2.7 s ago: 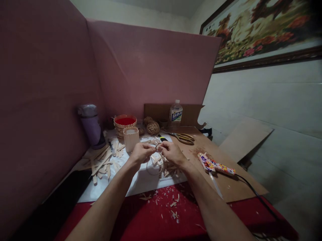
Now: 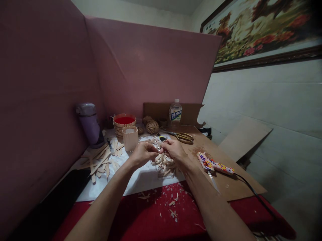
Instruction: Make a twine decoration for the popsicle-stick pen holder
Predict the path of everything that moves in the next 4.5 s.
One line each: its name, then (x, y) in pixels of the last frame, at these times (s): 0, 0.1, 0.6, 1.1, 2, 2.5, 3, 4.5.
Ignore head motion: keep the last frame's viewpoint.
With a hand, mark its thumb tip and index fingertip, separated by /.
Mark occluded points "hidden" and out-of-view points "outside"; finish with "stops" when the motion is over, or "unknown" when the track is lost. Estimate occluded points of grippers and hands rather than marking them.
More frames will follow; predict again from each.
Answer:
short length of jute twine: (160, 150) (161, 151) (156, 147) (157, 148) (155, 149) (152, 148) (151, 140) (156, 149)
left hand: (159, 154)/(160, 157) (159, 159)/(161, 162) (160, 147)/(159, 148) (159, 148)/(158, 153) (157, 149)/(153, 153) (154, 145)/(151, 149) (152, 142)/(147, 146) (156, 149)/(155, 153)
right hand: (161, 145)/(162, 148) (163, 143)/(163, 146) (155, 147)/(158, 151) (158, 149)/(163, 154) (159, 149)/(159, 152) (153, 153)/(155, 157) (170, 139)/(169, 144) (156, 151)/(161, 156)

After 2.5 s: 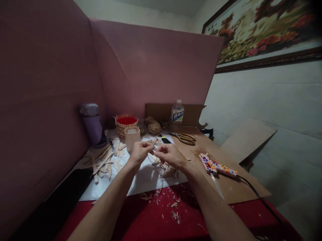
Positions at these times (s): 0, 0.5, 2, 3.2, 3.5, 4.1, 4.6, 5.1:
short length of jute twine: (154, 149) (153, 141) (158, 150) (157, 146) (159, 148) (159, 149) stops
left hand: (156, 146)/(154, 150) (154, 143)/(149, 146) (158, 149)/(157, 154) (157, 146)/(160, 144) (161, 150)/(161, 152) (159, 150)/(158, 155) (159, 151)/(157, 154) (160, 150)/(156, 155)
right hand: (155, 153)/(158, 158) (173, 139)/(172, 144) (159, 152)/(163, 156) (158, 144)/(162, 149) (158, 146)/(162, 153) (158, 150)/(160, 154) (162, 152)/(160, 154) (160, 152)/(164, 156)

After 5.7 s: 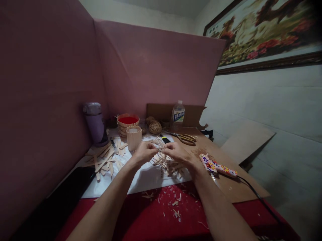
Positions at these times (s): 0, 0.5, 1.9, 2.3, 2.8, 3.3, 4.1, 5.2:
short length of jute twine: (159, 149) (156, 143) (162, 148) (163, 148) (159, 145) (161, 148) (159, 147) (161, 145)
left hand: (159, 150)/(157, 154) (156, 144)/(154, 146) (165, 148)/(160, 154) (167, 150)/(160, 155) (162, 145)/(159, 150) (162, 149)/(160, 153) (154, 147)/(158, 146) (155, 149)/(161, 143)
right hand: (164, 152)/(167, 155) (161, 152)/(162, 160) (162, 143)/(162, 148) (163, 143)/(163, 148) (160, 145)/(161, 150) (160, 148)/(162, 154) (163, 151)/(165, 153) (161, 149)/(164, 151)

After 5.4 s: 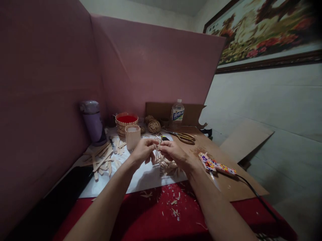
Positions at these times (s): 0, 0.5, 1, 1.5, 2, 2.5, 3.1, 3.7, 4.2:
short length of jute twine: (157, 146) (158, 144) (159, 147) (156, 144) (150, 140) (158, 142) (159, 146) stops
left hand: (159, 147)/(161, 144) (156, 145)/(158, 142) (159, 150)/(159, 154) (155, 145)/(154, 149) (152, 141)/(149, 142) (160, 144)/(157, 147) (161, 147)/(158, 150) (161, 147)/(158, 151) (159, 149)/(160, 151)
right hand: (159, 148)/(162, 150) (159, 149)/(162, 152) (161, 152)/(163, 155) (159, 147)/(161, 151) (162, 148)/(164, 156) (161, 139)/(158, 144) (159, 148)/(161, 153) (160, 149)/(161, 154) (160, 148)/(164, 153)

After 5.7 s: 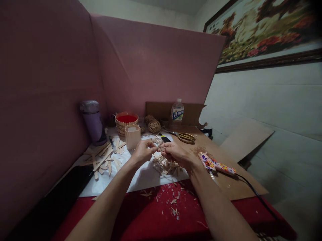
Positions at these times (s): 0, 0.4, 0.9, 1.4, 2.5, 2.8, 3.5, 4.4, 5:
left hand: (159, 147)/(157, 151) (161, 148)/(160, 151) (158, 152)/(159, 153) (157, 152)/(158, 150) (161, 149)/(158, 153) (160, 149)/(157, 153) (162, 149)/(159, 153) (164, 145)/(163, 148) (161, 151)/(160, 155)

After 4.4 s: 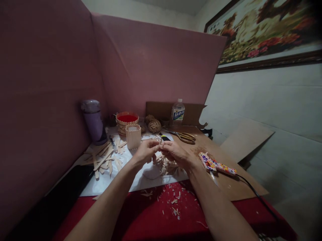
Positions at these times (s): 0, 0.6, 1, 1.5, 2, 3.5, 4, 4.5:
short length of jute twine: (160, 145) (160, 150) (162, 149) (157, 143) (152, 142) (161, 148) (159, 149) (162, 149)
left hand: (165, 145)/(163, 148) (161, 151)/(161, 155) (163, 149)/(157, 155) (158, 145)/(154, 149) (153, 142)/(152, 143) (162, 150)/(159, 152) (160, 150)/(158, 153) (161, 161)/(163, 164)
right hand: (160, 147)/(163, 150) (162, 152)/(164, 155) (162, 151)/(162, 155) (161, 144)/(164, 148) (155, 157)/(156, 160) (162, 150)/(165, 154) (160, 151)/(163, 156) (162, 142)/(165, 145)

